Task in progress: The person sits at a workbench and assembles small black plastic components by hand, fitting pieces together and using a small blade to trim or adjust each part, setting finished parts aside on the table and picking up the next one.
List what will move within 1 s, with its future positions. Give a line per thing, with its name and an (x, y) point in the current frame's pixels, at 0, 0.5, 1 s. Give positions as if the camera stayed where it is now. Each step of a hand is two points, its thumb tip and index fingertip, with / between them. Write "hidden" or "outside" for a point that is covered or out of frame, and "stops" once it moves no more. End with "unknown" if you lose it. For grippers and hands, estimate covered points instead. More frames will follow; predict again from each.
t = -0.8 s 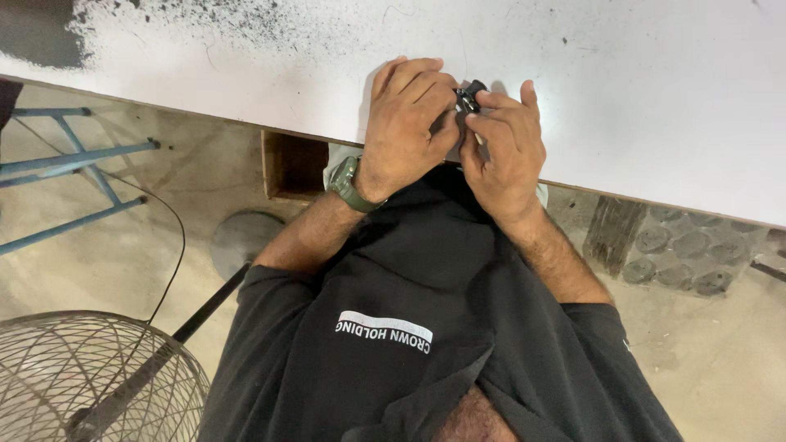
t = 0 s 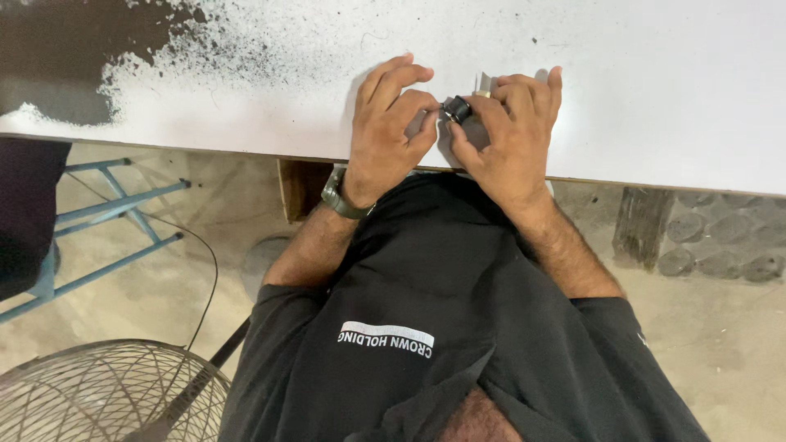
small blade with tape-wrapped handle: (484, 88) (474, 91) (493, 112)
right hand: (453, 130)/(468, 104) (452, 137)/(459, 107) (471, 132)/(475, 125)

